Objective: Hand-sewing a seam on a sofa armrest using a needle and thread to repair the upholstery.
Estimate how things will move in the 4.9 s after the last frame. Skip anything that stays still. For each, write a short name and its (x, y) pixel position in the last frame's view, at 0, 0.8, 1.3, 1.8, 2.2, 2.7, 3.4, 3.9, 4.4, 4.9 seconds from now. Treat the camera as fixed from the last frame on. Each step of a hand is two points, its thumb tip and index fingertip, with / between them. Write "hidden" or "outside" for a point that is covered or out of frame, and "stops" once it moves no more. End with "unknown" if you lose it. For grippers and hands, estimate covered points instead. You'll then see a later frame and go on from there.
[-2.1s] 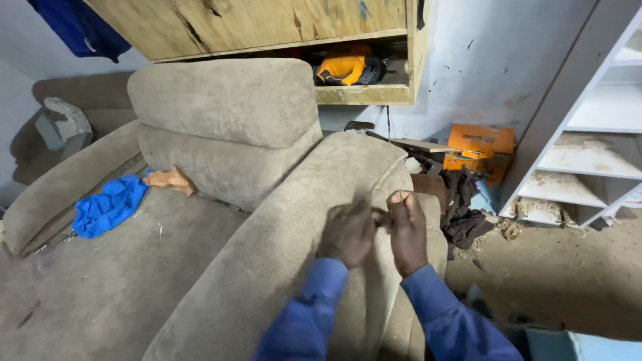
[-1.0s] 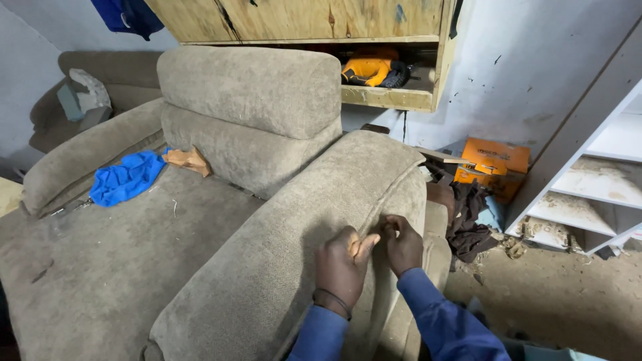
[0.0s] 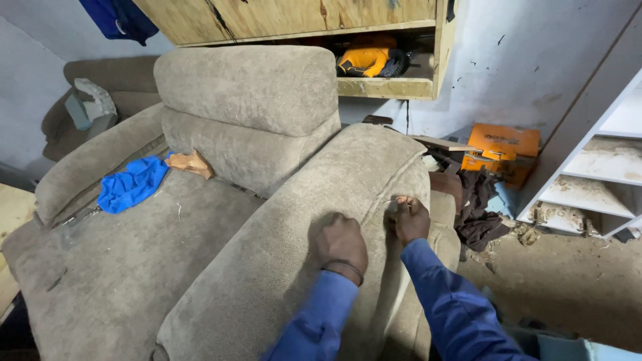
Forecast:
curved needle with thread: (394, 202) (393, 199) (391, 199) (390, 200) (389, 199) (388, 200) (391, 199) (381, 200) (379, 218) (407, 216)
left hand: (350, 234)/(350, 235) (361, 234)/(349, 234) (361, 235)/(348, 235) (360, 236)/(348, 236) (364, 242)/(352, 240) (364, 244)/(353, 240) (370, 219)/(372, 213) (377, 219)/(371, 214) (378, 204)/(372, 223) (406, 254)/(379, 266)
right hand: (403, 198)/(398, 197) (398, 198)/(393, 199) (396, 197)/(390, 200) (397, 198)/(393, 200) (392, 198)/(387, 201) (391, 198)/(387, 201) (401, 198)/(403, 200) (386, 199)/(391, 193) (384, 230)/(377, 232) (454, 210)/(449, 221)

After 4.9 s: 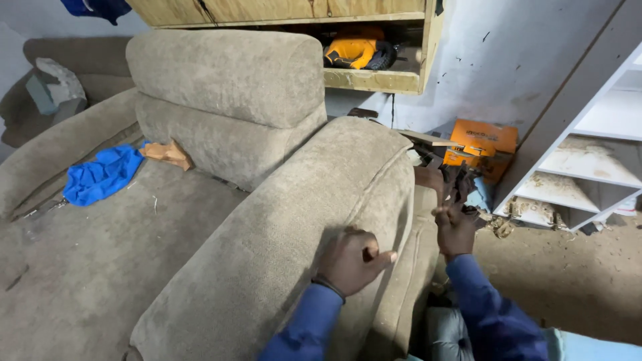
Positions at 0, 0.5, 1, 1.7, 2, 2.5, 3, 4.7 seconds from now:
curved needle with thread: (393, 213) (411, 212) (374, 227) (383, 201) (374, 197) (377, 195) (378, 194) (373, 199)
left hand: (393, 252)/(366, 264) (348, 265)/(338, 274) (370, 264)/(366, 270) (377, 249)/(368, 252) (376, 250)/(368, 257) stops
right hand: (439, 207)/(433, 217) (411, 210)/(413, 211) (373, 228)/(374, 221) (388, 195)/(387, 196) (381, 195)/(379, 195) (386, 194)/(381, 194) (384, 193)/(380, 193) (374, 200)/(373, 204)

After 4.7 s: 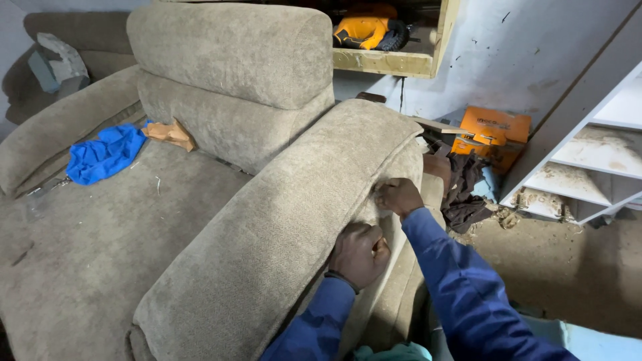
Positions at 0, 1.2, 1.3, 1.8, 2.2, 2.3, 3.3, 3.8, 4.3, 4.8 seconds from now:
curved needle with thread: (381, 187) hidden hidden (418, 181) (414, 197) (413, 199) (406, 225) (391, 207) (389, 197) (386, 194)
left hand: (384, 242)/(374, 248) (370, 201)/(370, 196) (369, 204)/(370, 198) (418, 236)/(405, 234) (364, 211)/(336, 230) (360, 213)/(333, 231) (332, 246)/(323, 261) (355, 272)/(346, 287) (369, 297)/(361, 308) (354, 297)/(351, 307)
right hand: (382, 187)/(381, 191) (379, 200)/(380, 183) (369, 217)/(366, 202) (437, 185)/(430, 189) (500, 225)/(495, 230) (492, 228)/(487, 229) (408, 232)/(405, 231) (403, 205)/(399, 204) (400, 198)/(395, 199) (398, 194)/(395, 198)

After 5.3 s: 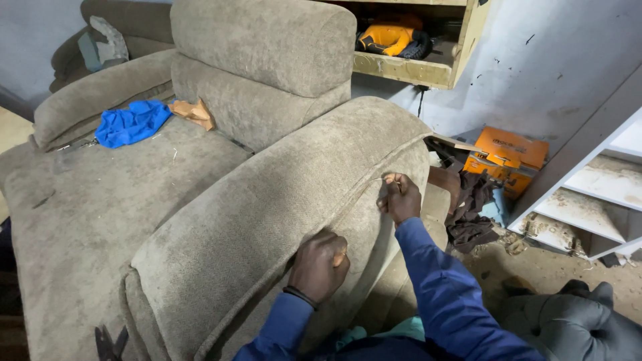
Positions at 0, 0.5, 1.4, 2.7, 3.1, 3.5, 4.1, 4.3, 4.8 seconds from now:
left hand: (337, 258)/(332, 263) (336, 257)/(330, 262) (338, 257)/(330, 262) (340, 259)/(333, 264) (390, 243)/(378, 237) (365, 190)/(364, 190) (366, 191)/(365, 190) (367, 192)/(368, 190) (369, 191)/(370, 188)

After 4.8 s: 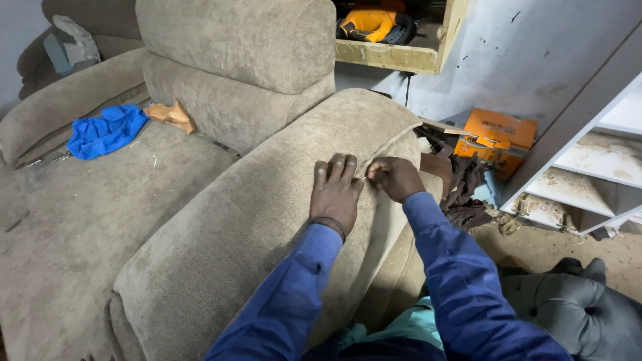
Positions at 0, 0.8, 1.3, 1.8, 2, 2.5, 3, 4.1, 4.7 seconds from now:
curved needle with thread: (365, 178) (349, 189) (436, 180) (427, 201) (407, 186) (352, 213) (381, 202) (371, 174) (371, 174)
left hand: (354, 189)/(356, 186) (352, 200)/(345, 196) (397, 239)/(376, 240) (352, 230)/(335, 240) (342, 253)/(330, 262) (361, 255)/(345, 261) (378, 207)/(376, 199) (367, 220)/(363, 223) (365, 219)/(362, 222)
right hand: (369, 175)/(368, 176) (350, 207)/(347, 208) (441, 179)/(437, 183) (430, 204)/(425, 199) (411, 191)/(404, 184) (345, 209)/(347, 212) (386, 196)/(382, 198) (378, 168)/(379, 171) (380, 170)/(379, 172)

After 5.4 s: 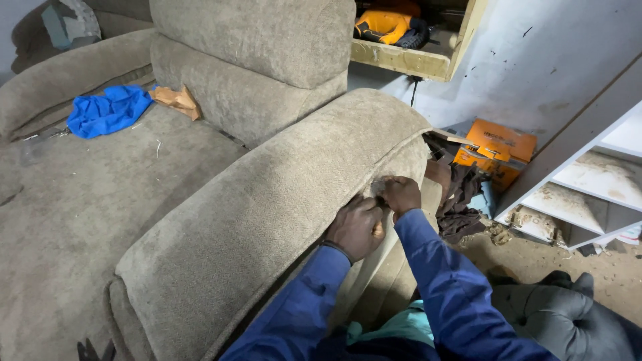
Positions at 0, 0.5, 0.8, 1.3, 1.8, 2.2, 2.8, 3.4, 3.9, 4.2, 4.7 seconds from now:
curved needle with thread: (380, 182) (375, 186) (381, 180) (376, 183) (378, 172) (372, 186) (396, 159) (385, 173) (380, 180) stops
left hand: (376, 221)/(374, 223) (377, 221)/(374, 223) (386, 232)/(379, 226) (366, 193)/(371, 189) (375, 186)/(370, 180) (378, 194)/(366, 187) (407, 214)/(400, 212) (351, 192)/(333, 207) (339, 227)/(328, 237) stops
right hand: (383, 184)/(383, 182) (386, 185)/(384, 183) (386, 186)/(385, 177) (393, 185)/(396, 180) (384, 172)/(387, 174) (367, 203)/(365, 192) (420, 168)/(408, 166) (436, 239)/(441, 217) (389, 181)/(386, 179) (393, 185)/(389, 184) (396, 183)/(394, 183)

